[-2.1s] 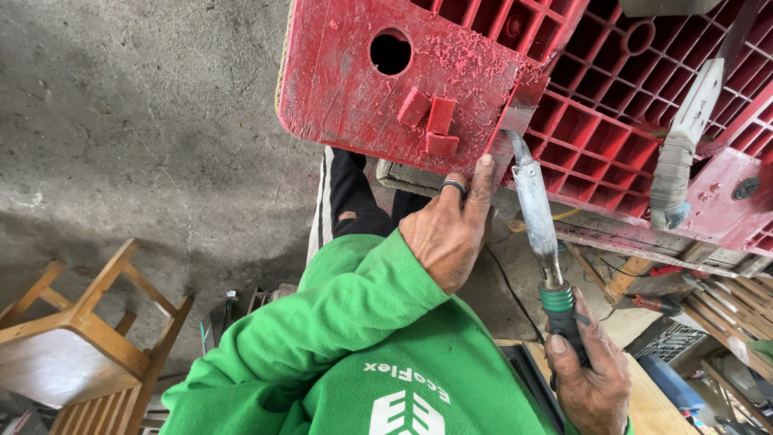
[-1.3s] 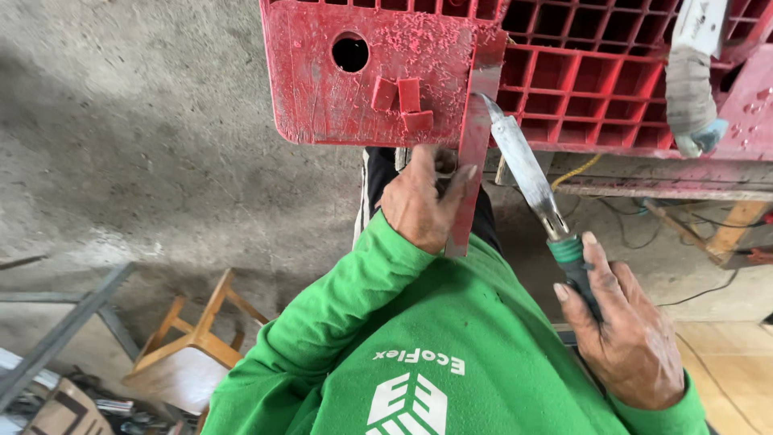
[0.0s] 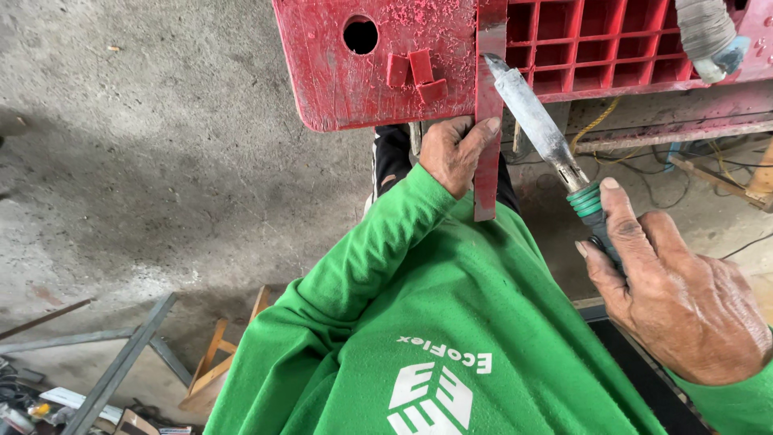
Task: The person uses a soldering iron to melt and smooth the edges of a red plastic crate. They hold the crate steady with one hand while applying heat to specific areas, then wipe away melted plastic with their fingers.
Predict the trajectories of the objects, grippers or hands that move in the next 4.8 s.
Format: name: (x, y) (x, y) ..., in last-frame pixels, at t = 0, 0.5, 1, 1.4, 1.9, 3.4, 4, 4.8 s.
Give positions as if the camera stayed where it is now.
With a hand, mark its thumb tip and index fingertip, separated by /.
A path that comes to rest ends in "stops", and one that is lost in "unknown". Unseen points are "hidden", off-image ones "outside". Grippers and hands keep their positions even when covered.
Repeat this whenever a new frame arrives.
soldering iron with green handle: (568, 169) (572, 169) (570, 165) (566, 171) (581, 169) (548, 182) (545, 183) (552, 179)
right hand: (587, 261)/(611, 185) (593, 255)/(613, 181) (594, 252)/(615, 180) (585, 254)/(605, 184) (600, 242)/(623, 175) (554, 258)/(584, 199) (550, 259)/(580, 198) (564, 250)/(589, 185)

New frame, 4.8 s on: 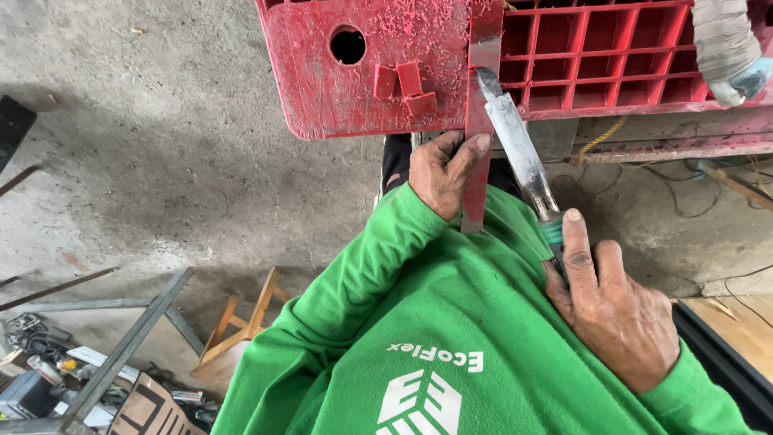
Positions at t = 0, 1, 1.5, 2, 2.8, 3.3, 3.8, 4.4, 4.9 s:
soldering iron with green handle: (540, 198) (574, 188) (566, 189) (563, 188) (561, 189) (559, 190) (557, 192) (597, 179) (591, 174)
left hand: (483, 137)/(469, 162) (481, 134)/(481, 148) (482, 133)/(483, 150) (481, 135)/(481, 150) (483, 135)/(479, 154) (482, 135)/(477, 157) (483, 136)/(479, 155) (479, 134)/(484, 144) (478, 133)/(481, 141)
right hand: (546, 272)/(576, 210) (590, 265)/(616, 204) (579, 265)/(607, 204) (571, 262)/(600, 202) (569, 262)/(597, 199) (565, 264)/(595, 201) (563, 261)/(591, 199) (612, 248)/(637, 188) (612, 244)/(630, 182)

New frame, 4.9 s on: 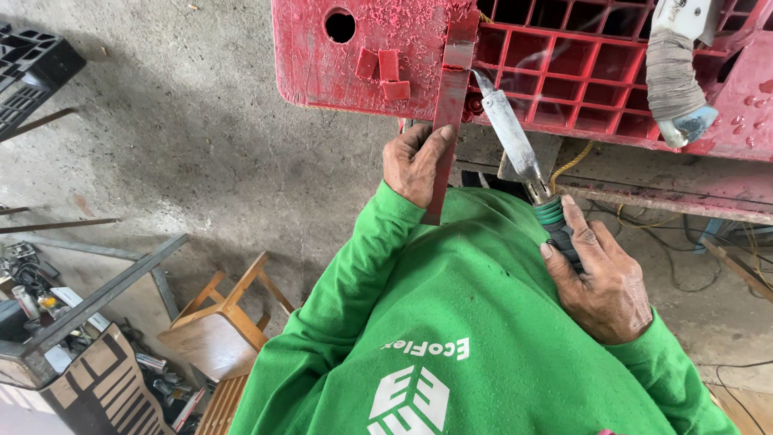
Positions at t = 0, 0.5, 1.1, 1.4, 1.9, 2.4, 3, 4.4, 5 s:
soldering iron with green handle: (536, 184) (533, 187) (527, 186) (525, 187) (527, 185) (529, 180) (536, 176) (547, 168) (547, 168)
right hand: (545, 252)/(567, 195) (538, 258)/(568, 195) (529, 260)/(556, 196) (527, 259)/(555, 196) (531, 256)/(559, 193) (534, 251)/(559, 187) (545, 238)/(568, 180) (564, 228)/(580, 167) (563, 229)/(577, 169)

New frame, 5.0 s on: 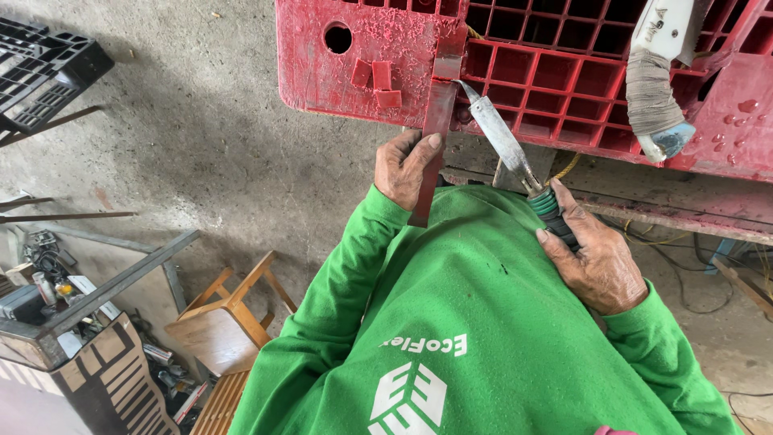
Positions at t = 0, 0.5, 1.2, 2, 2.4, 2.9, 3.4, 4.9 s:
soldering iron with green handle: (528, 178) (524, 178) (507, 180) (499, 187) (493, 182) (515, 187) (557, 213) outside
long red plastic strip: (432, 152) (427, 152) (413, 148) (409, 150) (404, 151) (328, 111) (385, 39) hidden
bunch of small red plastic pieces: (378, 81) (378, 81) (378, 81) (378, 81) (378, 81) (378, 81) (400, 65) hidden
left hand: (436, 136)/(432, 155) (431, 138)/(435, 149) (420, 139)/(422, 157) (417, 137)/(422, 150) (413, 140)/(420, 151) (342, 127)/(340, 125) (396, 82)/(363, 55) outside
right hand: (541, 236)/(556, 179) (536, 239)/(556, 180) (520, 241)/(535, 188) (500, 251)/(526, 198) (496, 247)/(521, 194) (515, 254)/(534, 205) (524, 273)/(553, 232) outside

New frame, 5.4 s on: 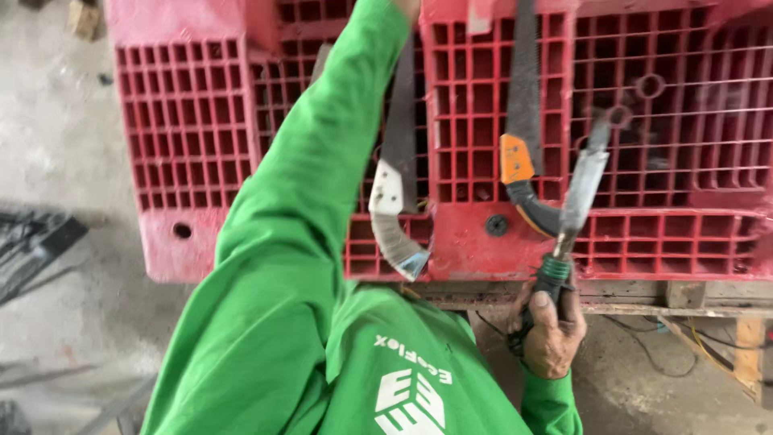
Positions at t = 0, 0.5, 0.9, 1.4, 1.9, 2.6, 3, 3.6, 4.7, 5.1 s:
soldering iron with green handle: (565, 239) (454, 289) (327, 342) (314, 356) (282, 359) (264, 340) (260, 333) (261, 336) (268, 333) (262, 329)
right hand: (541, 295)/(554, 266) (438, 348)/(450, 322) (298, 398)/(317, 366) (296, 421)/(325, 376) (263, 421)/(297, 384) (240, 400)/(275, 357) (231, 388)/(270, 353) (238, 398)/(277, 354) (248, 398)/(279, 356) (235, 388)/(266, 352)

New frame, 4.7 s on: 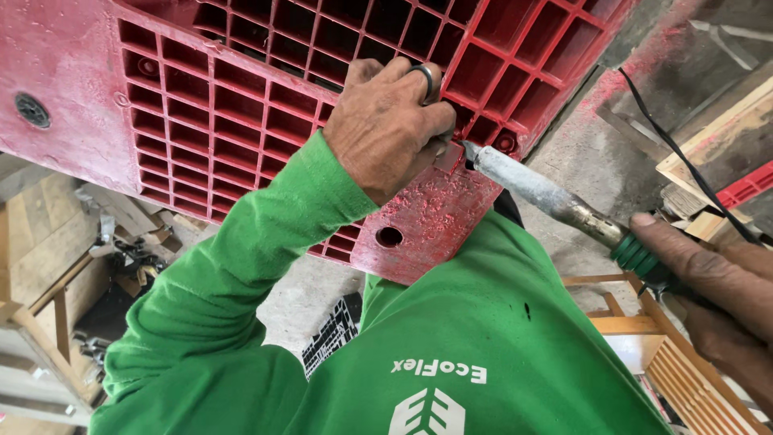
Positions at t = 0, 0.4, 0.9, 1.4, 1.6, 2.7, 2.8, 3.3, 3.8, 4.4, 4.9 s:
soldering iron with green handle: (592, 224) (579, 227) (549, 263) (544, 260) (545, 259) (546, 259) (545, 257) (545, 256) (560, 272) (547, 291) (518, 279)
left hand: (443, 153)/(440, 134) (445, 154)/(439, 153) (441, 150)/(441, 142) (445, 144)/(438, 140) (445, 142)/(440, 138) (443, 143)/(441, 141) (443, 143)/(441, 142) (446, 143)/(441, 141) (441, 139)/(436, 142) (443, 131)/(444, 133) (436, 145)/(435, 135)
right hand: (683, 298)/(651, 226) (646, 303)/(625, 240) (602, 343)/(592, 279) (593, 334)/(586, 277) (591, 331)/(587, 273) (593, 332)/(585, 272) (593, 335)/(585, 274) (585, 338)/(583, 274) (601, 352)/(600, 289) (546, 383)/(577, 324) (498, 348)/(539, 302)

